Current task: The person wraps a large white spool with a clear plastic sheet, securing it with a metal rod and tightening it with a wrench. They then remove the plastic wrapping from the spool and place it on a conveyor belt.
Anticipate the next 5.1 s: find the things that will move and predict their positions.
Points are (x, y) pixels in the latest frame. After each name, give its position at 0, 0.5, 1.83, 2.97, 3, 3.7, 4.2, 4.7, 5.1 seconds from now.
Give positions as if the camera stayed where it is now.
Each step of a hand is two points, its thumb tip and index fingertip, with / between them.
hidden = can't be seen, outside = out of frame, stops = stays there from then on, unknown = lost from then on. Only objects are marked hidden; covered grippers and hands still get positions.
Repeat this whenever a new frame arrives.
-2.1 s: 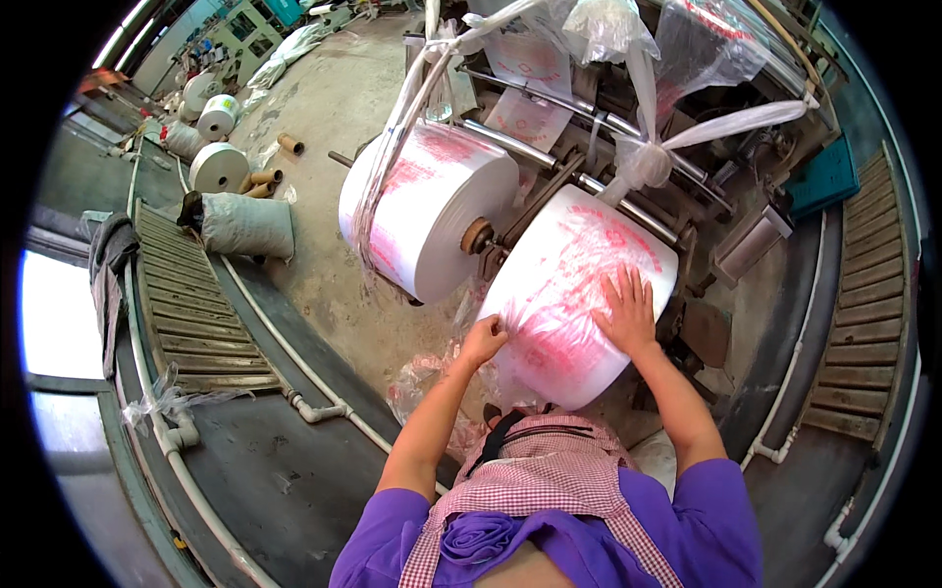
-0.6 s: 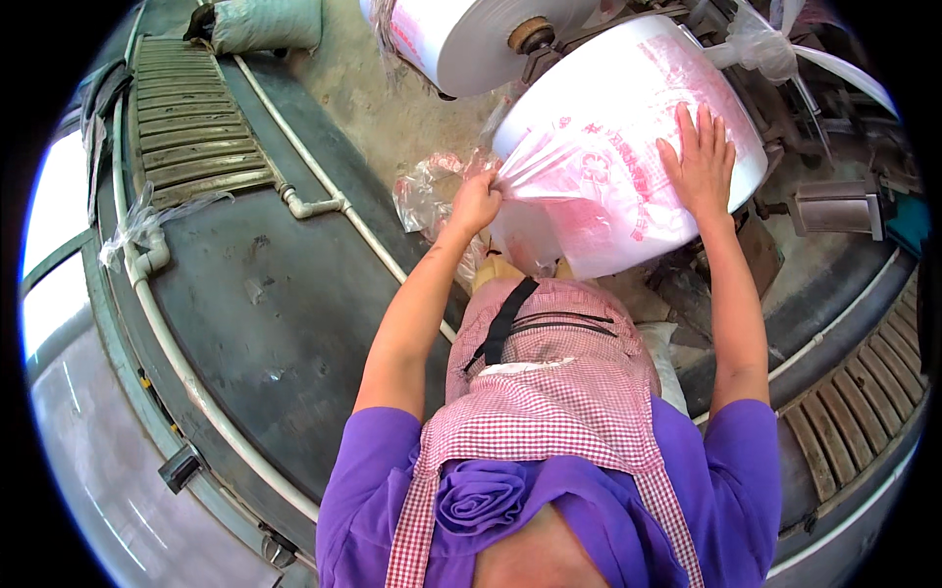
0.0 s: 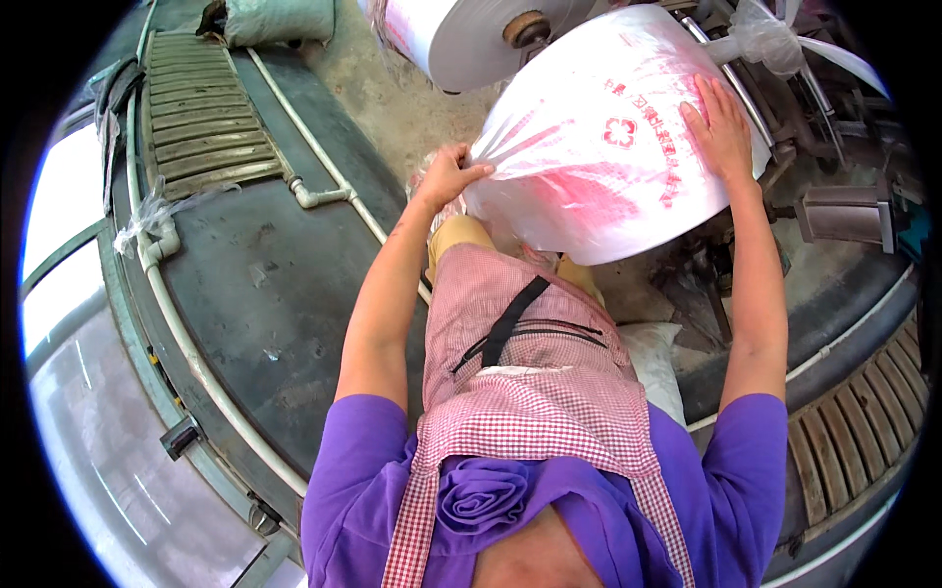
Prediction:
loose end of red-printed plastic film: (545, 154) (549, 154) (555, 163) (570, 151) (565, 151) (561, 168) (569, 138) stops
left hand: (489, 167)/(478, 166) (496, 155)/(499, 156) (484, 187)/(483, 179) (510, 158)/(514, 161) (510, 155)/(514, 158) (518, 152)/(521, 150) (503, 146)/(508, 147) (499, 151)/(504, 156) (498, 127)/(511, 128)
right hand: (684, 109)/(700, 77) (705, 99)/(714, 73) (636, 179)/(664, 139) (637, 170)/(660, 132) (639, 168)/(663, 129) (621, 180)/(644, 142) (654, 154)/(691, 113) (637, 187)/(652, 150) (638, 165)/(654, 136)

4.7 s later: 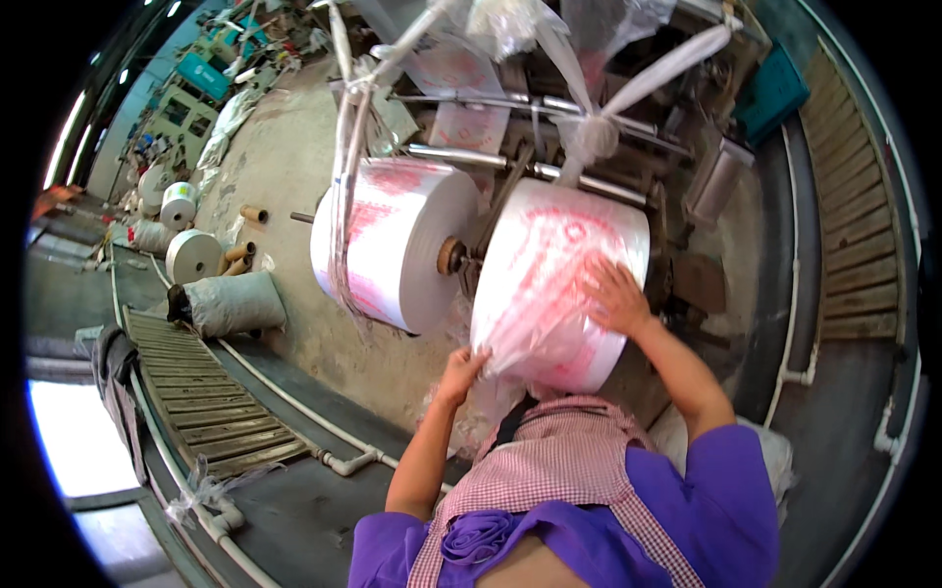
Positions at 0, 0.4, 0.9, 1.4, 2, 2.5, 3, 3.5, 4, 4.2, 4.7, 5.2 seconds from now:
loose end of red-printed plastic film: (533, 316) (530, 316) (542, 306) (544, 338) (520, 356) (536, 366) (536, 356) (529, 356) (515, 362) (515, 376) (528, 367) (492, 394)
left hand: (490, 352)/(494, 355) (482, 336)/(489, 332) (496, 342)/(502, 333) (499, 358)/(503, 331) (468, 391)/(473, 363) (460, 381)/(458, 363) (489, 409)/(488, 394) (477, 417)/(477, 409) (493, 425)/(490, 412) (484, 430)/(487, 414) (501, 433)/(505, 427) (453, 444)/(458, 426)
right hand: (589, 312)/(580, 281) (579, 297)/(574, 272) (602, 271)/(601, 266) (584, 293)/(587, 283) (553, 325)/(537, 325) (610, 371)/(608, 358) (619, 325)/(629, 295) (573, 295)/(574, 259) (583, 247)/(583, 217) (571, 307)/(566, 275) (586, 260)/(579, 228) (575, 298)/(571, 263)

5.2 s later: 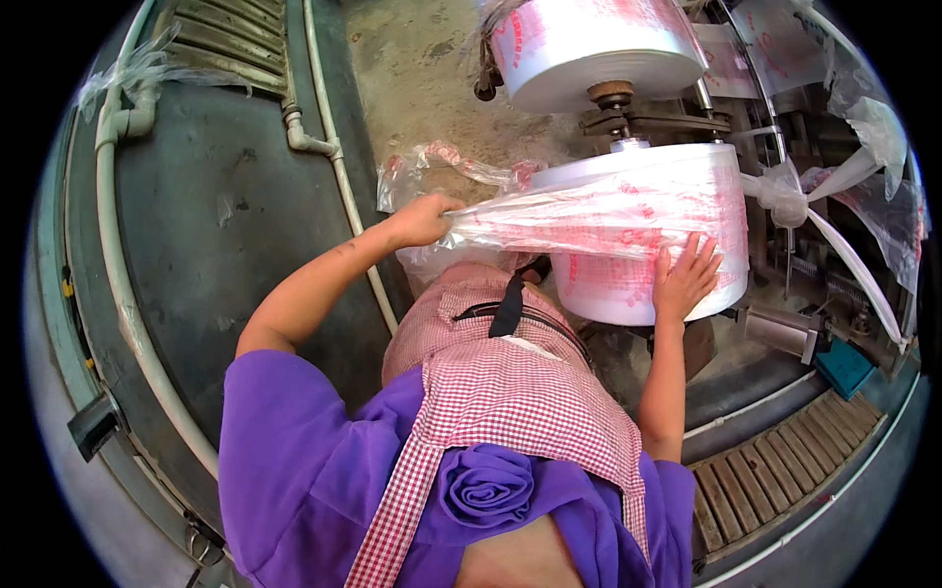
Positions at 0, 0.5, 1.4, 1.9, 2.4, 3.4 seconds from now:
large white roll of red-printed film: (639, 232) (654, 230) (645, 222) (645, 222) (645, 222) (684, 223)
loose end of red-printed plastic film: (530, 223) (545, 248) (650, 316) (786, 186) (722, 228) (726, 199)
knotted white plastic strap: (783, 196) (783, 196) (783, 196) (783, 196) (783, 196) (751, 191)
left hand: (445, 222)/(467, 212) (506, 241)/(529, 224) (655, 318)/(695, 288) (744, 72)/(770, 109) (728, 116)/(729, 107) (739, 196)/(750, 189)
right hand: (664, 251)/(696, 234) (675, 245)/(714, 219) (684, 305)/(729, 228) (775, 339)/(741, 335) (684, 269)/(667, 259) (696, 277)/(692, 279)

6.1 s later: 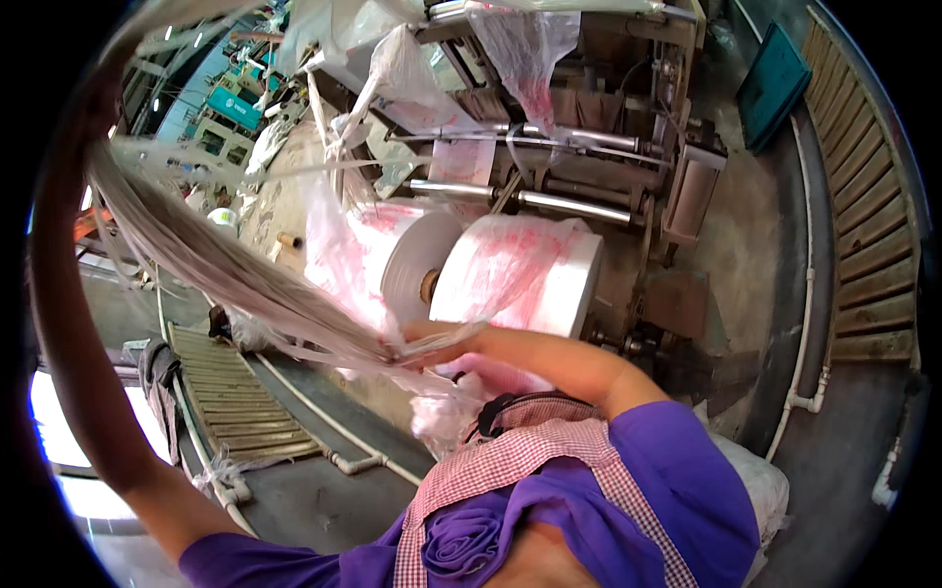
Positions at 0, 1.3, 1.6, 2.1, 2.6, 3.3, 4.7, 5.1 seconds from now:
loose end of red-printed plastic film: (353, 272) (406, 208) (439, 185) (485, 193) (491, 235) (525, 230) (555, 219) (550, 218)
knotted white plastic strap: (110, 154) (505, 230) (532, 168) stops
left hand: (120, 72)/(132, 36) (488, 274)/(473, 242) (527, 226)/(531, 215) (548, 207)/(537, 208) (538, 221)/(533, 225) (564, 192)/(558, 196) (565, 216)/(565, 222) (561, 215)/(561, 219)
right hand: (397, 373)/(395, 367) (526, 309)/(525, 268) (733, 287)/(732, 257) (817, 290)/(816, 274) (791, 169)/(782, 154) (608, 171)/(586, 159) (566, 205)/(573, 211) (576, 203)/(581, 207)

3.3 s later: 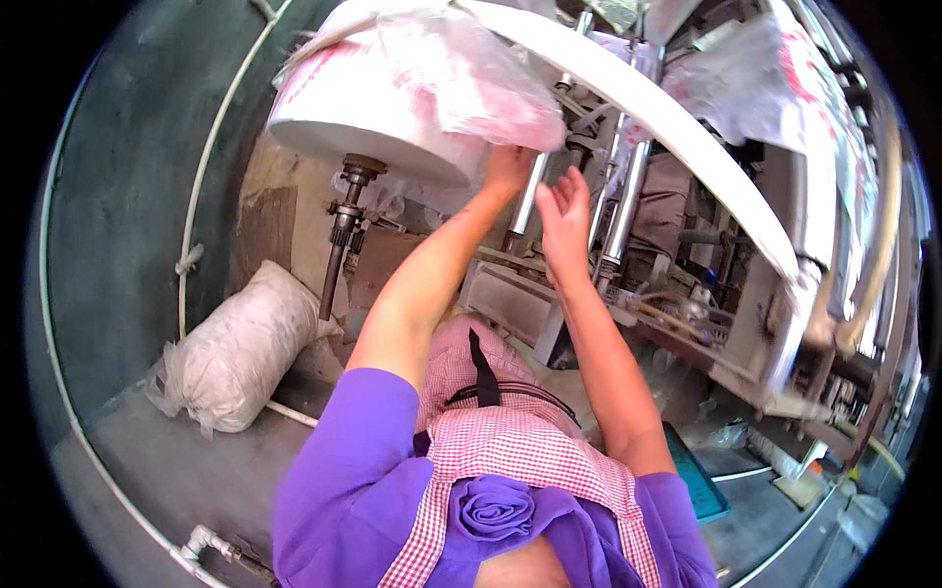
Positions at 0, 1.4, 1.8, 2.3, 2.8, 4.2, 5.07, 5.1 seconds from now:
loose end of red-printed plastic film: (478, 88) (537, 165) (540, 162) (564, 148) (594, 203) (595, 147) (594, 53) (594, 49)
left hand: (532, 143)/(531, 139) (538, 176)/(534, 178) (541, 174)/(539, 176) (585, 145)/(579, 136) (625, 221)/(628, 219) (470, 209)/(475, 203) (413, 169)/(419, 140) (414, 146)/(420, 113)
right hand: (539, 186)/(570, 169) (552, 180)/(545, 188) (556, 194)/(551, 200) (616, 134)/(618, 126) (660, 202)/(633, 211) (672, 151)/(661, 150) (649, 65)/(635, 62) (656, 59)/(638, 54)

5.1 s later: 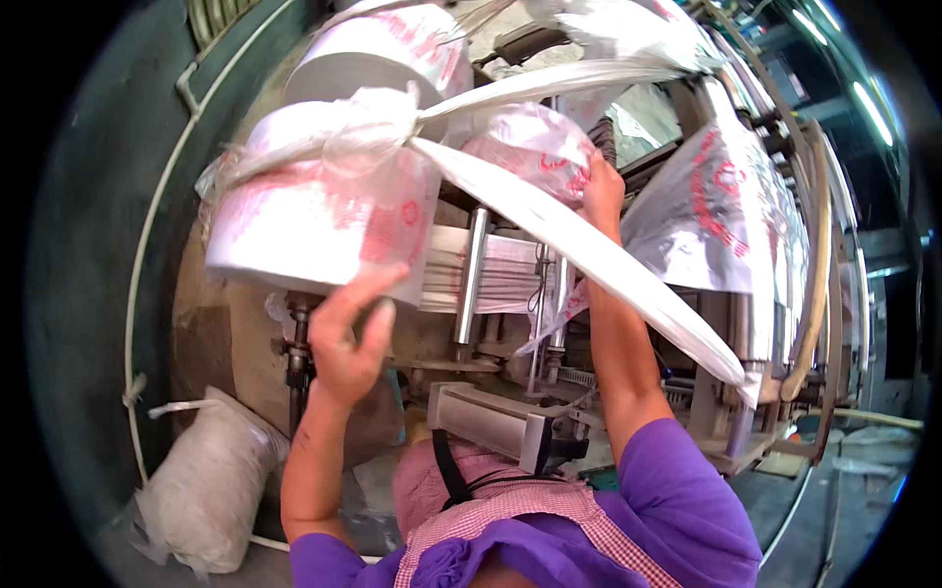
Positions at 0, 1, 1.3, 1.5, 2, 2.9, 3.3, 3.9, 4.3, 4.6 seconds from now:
loose end of red-printed plastic film: (533, 150) (694, 79) (702, 99) (693, 56) (705, 79) (734, 116) (718, 53) (852, 169) outside (865, 349)
clear red-printed plastic sheet: (699, 213) (699, 213) (699, 213) (736, 184) (779, 149) (832, 196) (818, 218) (905, 327) stops
left hand: (387, 307)/(391, 271) (678, 202)/(660, 158) (671, 169)/(673, 164) (678, 130)/(675, 133) (686, 183)/(682, 151) (679, 157)/(691, 141) (659, 97)/(666, 98) (759, 129)/(760, 122) outside (923, 288)/(910, 248)
right hand: (596, 153)/(576, 148) (651, 523)/(656, 477) (756, 318)/(784, 255) (720, 234)/(730, 184) (761, 143)/(753, 131) (799, 197)/(791, 186) (843, 247)/(844, 228) (885, 308)/(849, 320) (906, 232)/(893, 242) (894, 321)/(885, 281)

